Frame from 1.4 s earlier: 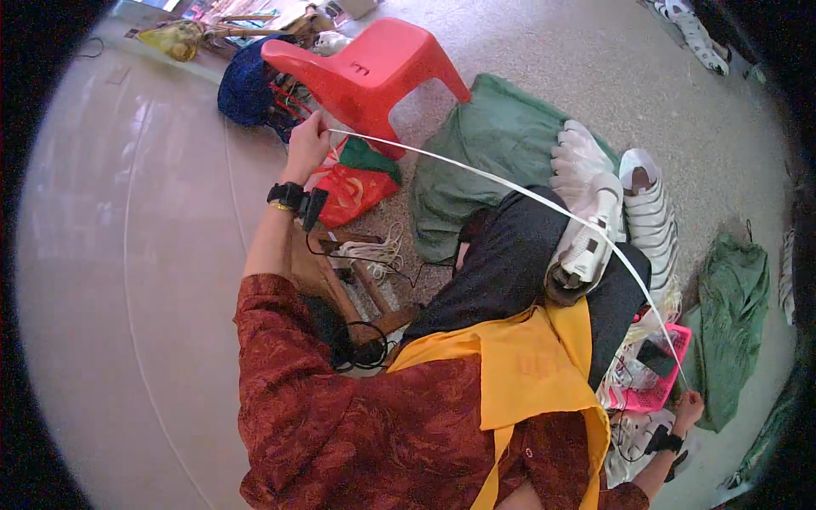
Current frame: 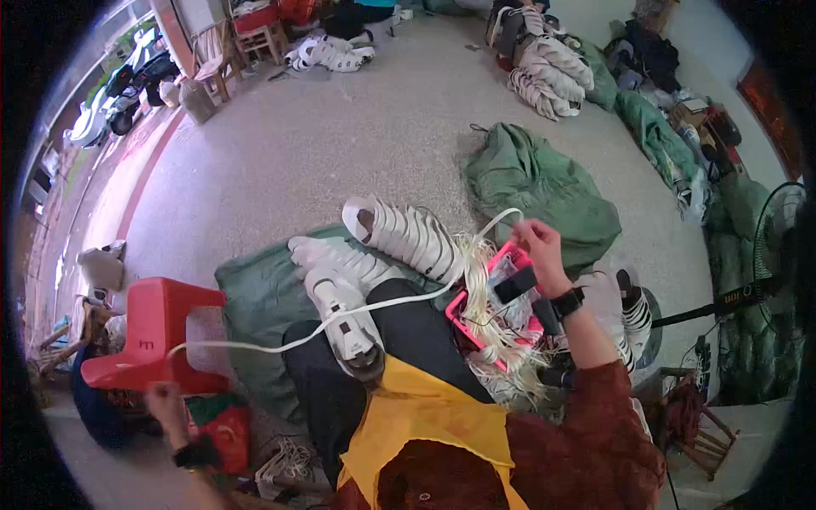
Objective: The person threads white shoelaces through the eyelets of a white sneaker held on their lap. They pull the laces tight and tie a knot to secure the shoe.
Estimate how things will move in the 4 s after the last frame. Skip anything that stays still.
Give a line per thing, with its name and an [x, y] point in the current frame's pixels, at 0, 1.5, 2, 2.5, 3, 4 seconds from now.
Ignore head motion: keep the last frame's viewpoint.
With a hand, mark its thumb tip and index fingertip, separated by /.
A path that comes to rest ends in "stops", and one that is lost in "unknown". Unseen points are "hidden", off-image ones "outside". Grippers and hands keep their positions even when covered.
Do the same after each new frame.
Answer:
left hand: [170, 383]/[170, 386] [328, 332]/[320, 335] [327, 320]/[319, 325] [332, 320]/[322, 324] [332, 319]/[318, 323] [352, 319]/[330, 320]
right hand: [510, 234]/[507, 241] [368, 298]/[369, 296] [370, 298]/[372, 297] [370, 298]/[373, 297] [369, 298]/[375, 294] [373, 307]/[371, 299]

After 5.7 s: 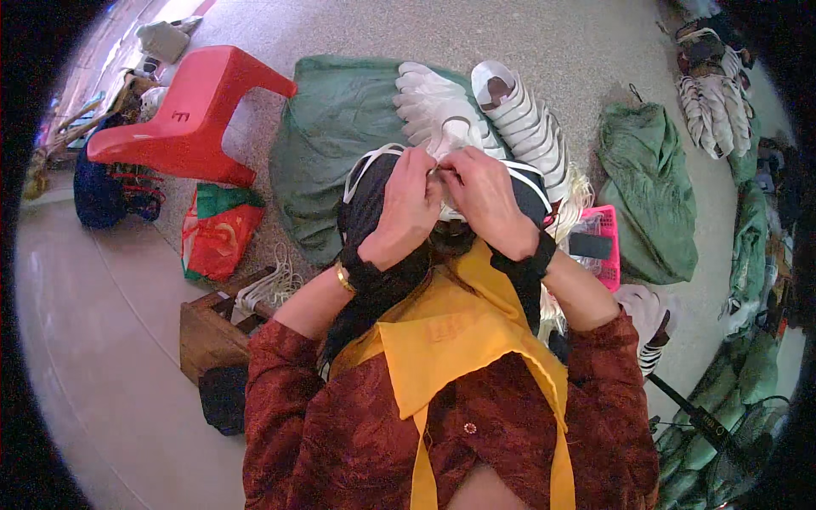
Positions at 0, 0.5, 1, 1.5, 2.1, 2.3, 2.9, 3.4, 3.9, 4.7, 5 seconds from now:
white shoelace: [440, 167] [440, 164] [438, 165] [483, 168] [490, 160] [478, 165] [456, 171] [457, 170] [449, 181] [476, 161] [488, 168]
white sneaker: [450, 191] [447, 190] [449, 184] [459, 183] [461, 184] [461, 184] [461, 184] [461, 184] [459, 172] [459, 191] [457, 186]
left hand: [430, 178]/[430, 166] [430, 175]/[428, 165] [429, 175]/[427, 165] [442, 163]/[439, 156] [445, 161]/[447, 167] [425, 161]/[426, 172] [230, 189]/[236, 193] [260, 190]/[266, 203] [235, 266]/[252, 255] [465, 181]/[463, 148] [461, 187]/[454, 176]
right hand: [445, 172]/[448, 164] [443, 168]/[447, 160] [445, 169]/[451, 162] [566, 191]/[564, 196] [593, 148]/[583, 153] [601, 184]/[594, 196] [621, 245]/[621, 253] [525, 228]/[526, 211] [441, 208]/[440, 196] [500, 149]/[479, 154] [535, 156]/[515, 149]

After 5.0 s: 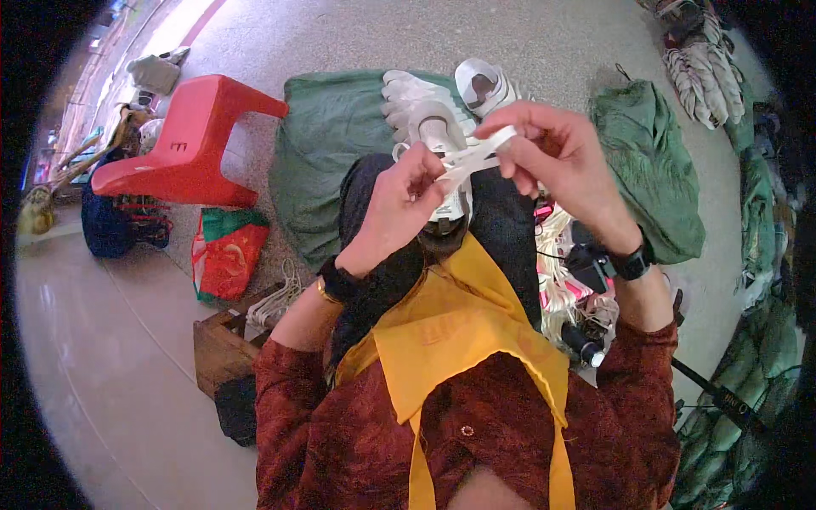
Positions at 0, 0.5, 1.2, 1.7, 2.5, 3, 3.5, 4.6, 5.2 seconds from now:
white shoelace: [462, 162] [441, 171] [446, 178] [448, 174] [435, 169] [429, 172] [436, 171] [443, 174] [436, 173]
left hand: [444, 185]/[435, 175] [350, 193]/[342, 195] [316, 203]/[309, 205] [417, 164]/[413, 160] [427, 159]/[422, 149] [416, 168]/[412, 153] [415, 159]/[404, 148] [413, 172]/[414, 165] [415, 170]/[409, 167]
right hand: [499, 141]/[479, 138] [561, 191]/[552, 186] [612, 251]/[612, 254] [503, 187]/[500, 178] [450, 161]/[453, 153] [431, 163]/[435, 155] [460, 170]/[468, 164] [511, 216]/[511, 209] [453, 169]/[458, 164]

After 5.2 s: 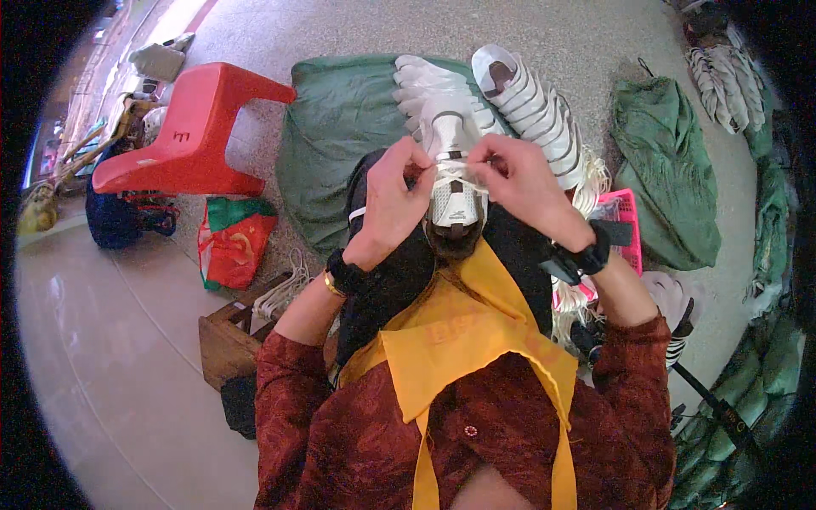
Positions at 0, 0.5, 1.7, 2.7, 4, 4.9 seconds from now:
left hand: [428, 167]/[422, 164] [430, 168]/[421, 166] [396, 203]/[382, 198] [384, 210]/[371, 205] [214, 230]/[210, 232] [187, 185]/[184, 184]
right hand: [470, 169]/[475, 163] [464, 167]/[467, 169] [480, 171]/[477, 155] [520, 179]/[523, 175] [666, 243]/[666, 238] [638, 186]/[641, 199]

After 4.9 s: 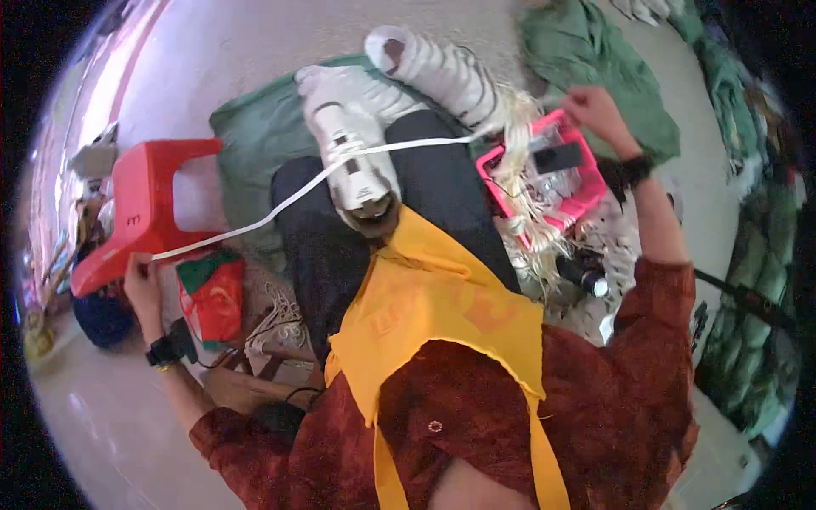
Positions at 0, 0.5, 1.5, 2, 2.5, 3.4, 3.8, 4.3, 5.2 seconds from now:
left hand: [149, 259]/[146, 259] [293, 249]/[292, 255] [327, 182]/[321, 182] [328, 172]/[323, 173] [333, 173]/[328, 174] [334, 168]/[325, 171] [340, 175]/[330, 173] [336, 175]/[327, 167] [343, 172]/[329, 167]
right hand: [561, 100]/[571, 112] [495, 148]/[488, 150] [391, 139]/[397, 137] [385, 143]/[390, 137] [387, 141]/[393, 142] [385, 153]/[387, 140] [393, 153]/[382, 138] [387, 150]/[379, 141] [392, 148]/[386, 143]

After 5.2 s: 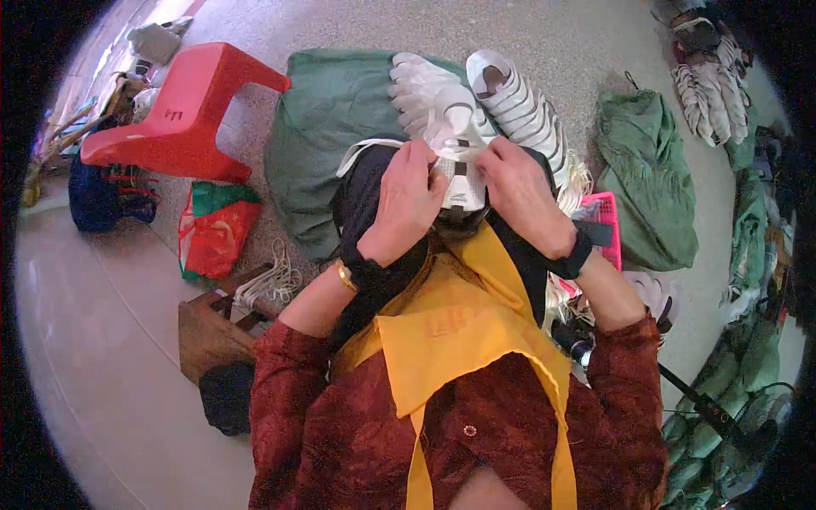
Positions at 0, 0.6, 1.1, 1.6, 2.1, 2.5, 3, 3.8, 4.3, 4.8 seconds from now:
white shoelace: [459, 153] [458, 153] [444, 153] [478, 156] [454, 168] stops
left hand: [435, 171]/[428, 161] [440, 173]/[429, 167] [433, 170]/[429, 164] [472, 187]/[465, 179] [297, 213]/[293, 207] [403, 166]/[399, 152] [425, 161]/[424, 158] [442, 179]/[428, 176] [434, 183]/[423, 180] [375, 206]/[362, 202]
right hand: [488, 172]/[486, 165] [475, 188]/[476, 175] [455, 168]/[458, 165] [531, 149]/[523, 158] [617, 209]/[613, 212] [510, 188]/[511, 179] [537, 213]/[542, 217] [482, 156]/[485, 152] [493, 152]/[496, 145] [486, 178]/[490, 169]

